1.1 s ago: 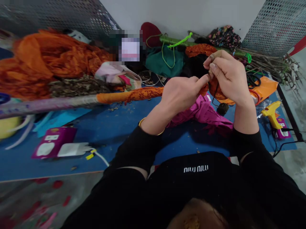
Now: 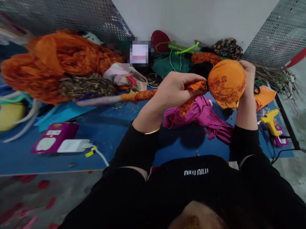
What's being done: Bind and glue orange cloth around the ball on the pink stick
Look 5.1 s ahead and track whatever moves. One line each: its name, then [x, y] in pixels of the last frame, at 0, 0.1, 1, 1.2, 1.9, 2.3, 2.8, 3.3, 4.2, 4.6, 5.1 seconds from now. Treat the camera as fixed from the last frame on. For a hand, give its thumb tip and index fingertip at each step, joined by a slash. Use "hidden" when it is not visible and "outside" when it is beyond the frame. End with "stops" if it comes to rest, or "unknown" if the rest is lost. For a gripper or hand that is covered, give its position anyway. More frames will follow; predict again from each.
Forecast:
pink stick with orange cloth-wrapped ball: [155, 94] [162, 93] [153, 95] [154, 97] [147, 101] [143, 102] [140, 98] [144, 92] [163, 93] [152, 90] [154, 96]
small ball of dark thread: [228, 112] hidden hidden hidden hidden [222, 116] [226, 116] [229, 115] hidden hidden hidden
left hand: [200, 89]/[205, 83] [198, 84]/[202, 79] [192, 73]/[191, 78] [196, 81]/[196, 76] unknown

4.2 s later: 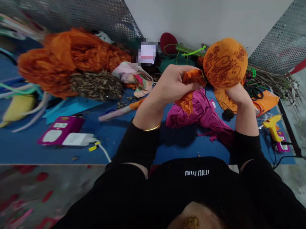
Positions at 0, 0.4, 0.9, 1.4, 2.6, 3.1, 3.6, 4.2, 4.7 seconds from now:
pink stick with orange cloth-wrapped ball: [170, 93] [160, 90] [160, 96] [161, 97] [146, 100] [147, 91] [147, 90] [147, 89] [148, 86]
left hand: [203, 86]/[204, 83] [195, 76]/[193, 77] [199, 81]/[202, 68] [200, 81]/[202, 79] [201, 95]/[204, 91] [201, 96]/[209, 92] [204, 96]/[206, 92] [200, 97]/[207, 94] [203, 95]/[213, 92]

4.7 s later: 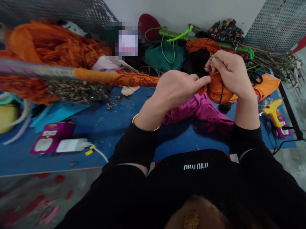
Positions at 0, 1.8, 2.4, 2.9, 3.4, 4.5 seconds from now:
pink stick with orange cloth-wrapped ball: [129, 80] [132, 82] [153, 89] [142, 98] [132, 94] [139, 90]
small ball of dark thread: [225, 107] hidden hidden [211, 106] [217, 106] [221, 105]
left hand: [194, 84]/[207, 81] [176, 61]/[182, 49] [193, 70]/[197, 61] [192, 73]/[193, 69] [199, 82]/[200, 80] [198, 82]/[208, 75]

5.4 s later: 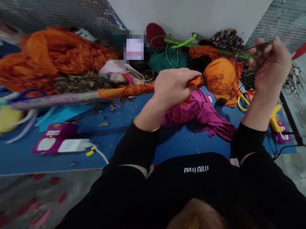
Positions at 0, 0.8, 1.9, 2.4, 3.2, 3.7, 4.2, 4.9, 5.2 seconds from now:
pink stick with orange cloth-wrapped ball: [136, 90] [144, 82] [153, 97] [159, 111] [163, 116] [165, 118] [160, 120] [152, 123] [145, 126]
small ball of dark thread: [221, 102] hidden hidden hidden hidden hidden [230, 108] hidden hidden
left hand: [196, 85]/[201, 76] [181, 66]/[179, 66] [195, 75]/[194, 68] [210, 100]/[211, 94] [229, 111]/[219, 74] [203, 100]/[200, 93] unknown
right hand: [270, 41]/[263, 53] [194, 78]/[195, 88] [223, 78]/[210, 80] [250, 91]/[232, 99] unknown

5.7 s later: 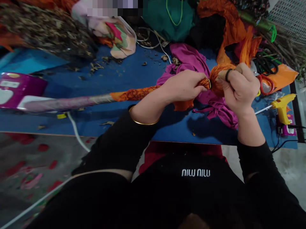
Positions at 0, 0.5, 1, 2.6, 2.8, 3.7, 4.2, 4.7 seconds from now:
pink stick with orange cloth-wrapped ball: [136, 94] [134, 93] [135, 91] [140, 91] [135, 90] [138, 85] [140, 83] [144, 81]
left hand: [203, 88]/[206, 86] [204, 94]/[206, 93] [201, 96]/[205, 97] [201, 90]/[200, 91] [202, 95]/[201, 96] unknown
right hand: [218, 75]/[216, 79] [219, 69]/[219, 79] [214, 72]/[219, 82] [228, 70]/[231, 84] [222, 70]/[226, 83] [220, 72]/[226, 83] [216, 82]/[224, 86] [213, 84]/[220, 86]

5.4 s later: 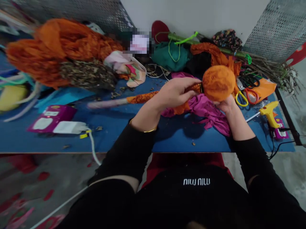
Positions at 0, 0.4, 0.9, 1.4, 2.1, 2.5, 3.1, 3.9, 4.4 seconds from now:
pink stick with orange cloth-wrapped ball: [158, 95] [142, 91] [156, 94] [155, 98] [152, 105] [146, 104] [147, 102] [148, 100] [147, 99]
left hand: [194, 92]/[202, 85] [185, 72]/[190, 63] [200, 85]/[206, 80] [201, 88]/[206, 85] [203, 93]/[204, 86] [203, 98]/[204, 95] [202, 101]/[205, 97] [202, 105]/[203, 102] [201, 105]/[201, 102]

